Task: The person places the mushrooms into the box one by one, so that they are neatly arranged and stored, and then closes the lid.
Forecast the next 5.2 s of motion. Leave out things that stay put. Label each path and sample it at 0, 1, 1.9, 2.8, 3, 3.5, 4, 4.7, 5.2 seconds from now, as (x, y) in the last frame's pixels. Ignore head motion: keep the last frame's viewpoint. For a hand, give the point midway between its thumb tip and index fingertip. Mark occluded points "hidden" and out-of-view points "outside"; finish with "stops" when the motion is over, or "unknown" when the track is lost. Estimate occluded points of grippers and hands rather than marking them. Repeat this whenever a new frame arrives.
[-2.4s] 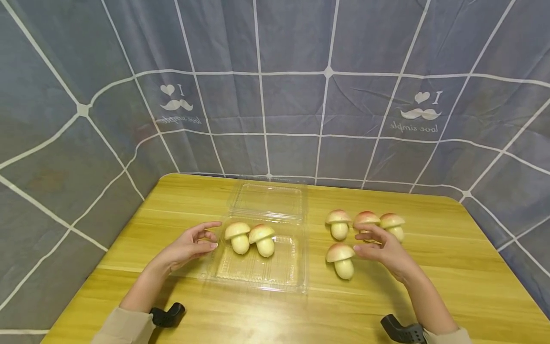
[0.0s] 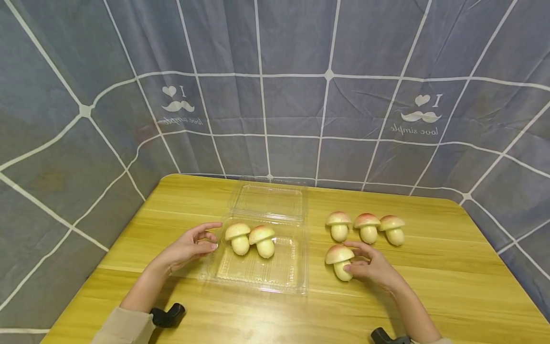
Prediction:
yellow mushroom with reddish cap: (341, 262) (332, 257) (329, 245) (311, 237) (308, 236) (299, 235) (293, 236) (287, 238) (286, 238)
right hand: (343, 256) (334, 253) (330, 241) (312, 232) (309, 231) (299, 230) (292, 231) (283, 233) (281, 234)

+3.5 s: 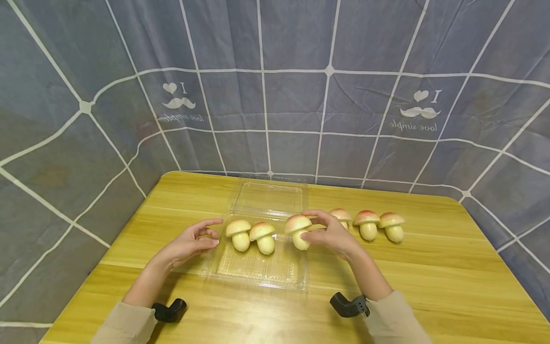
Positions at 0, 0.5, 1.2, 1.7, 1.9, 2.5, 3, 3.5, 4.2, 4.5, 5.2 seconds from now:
yellow mushroom with reddish cap: (299, 230) (294, 231) (287, 234) (286, 234) (286, 234) (285, 238) stops
right hand: (300, 225) (292, 227) (283, 229) (281, 230) (281, 231) (281, 235) (283, 232) (287, 227) (313, 221) (330, 220) (369, 221)

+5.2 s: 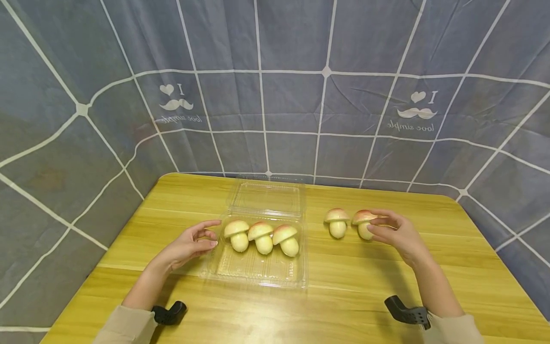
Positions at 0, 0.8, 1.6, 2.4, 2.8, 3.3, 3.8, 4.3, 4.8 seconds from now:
right hand: (367, 220) (400, 226) (402, 228) (394, 222) stops

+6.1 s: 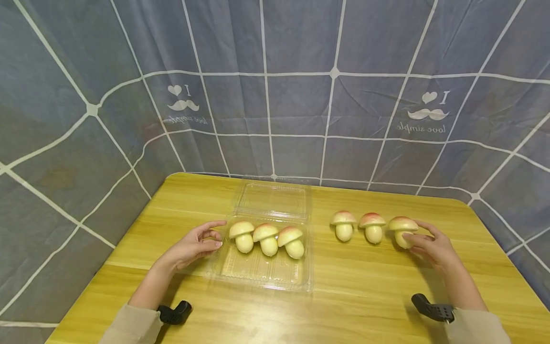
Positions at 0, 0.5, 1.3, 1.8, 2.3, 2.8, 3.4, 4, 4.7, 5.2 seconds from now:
yellow mushroom with reddish cap: (403, 231) (404, 231) (388, 232) (374, 232) (352, 234) (329, 242) (302, 252) (278, 255) (245, 258) (238, 259)
right hand: (408, 229) (410, 229) (394, 231) (378, 231) (355, 232) (332, 239) (305, 248) (280, 249) (246, 254) (239, 255)

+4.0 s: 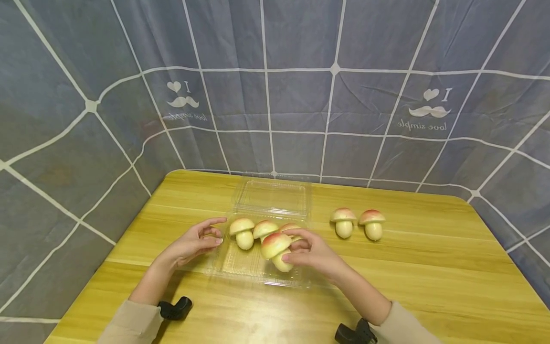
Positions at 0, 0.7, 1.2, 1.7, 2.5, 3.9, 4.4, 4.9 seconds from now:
yellow mushroom with reddish cap: (278, 251) (245, 255) (238, 256) stops
right hand: (280, 246) (246, 251) (240, 251) (235, 253) (235, 256) (237, 256) (250, 247) (280, 233)

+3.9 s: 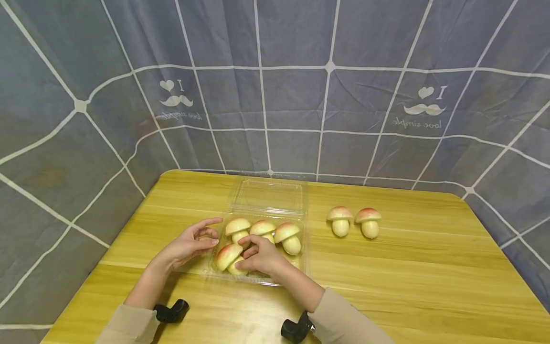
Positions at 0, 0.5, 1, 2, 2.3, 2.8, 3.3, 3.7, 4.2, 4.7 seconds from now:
right hand: (233, 257) (246, 247) (276, 233) (334, 219) (347, 216) (360, 218) (374, 217) stops

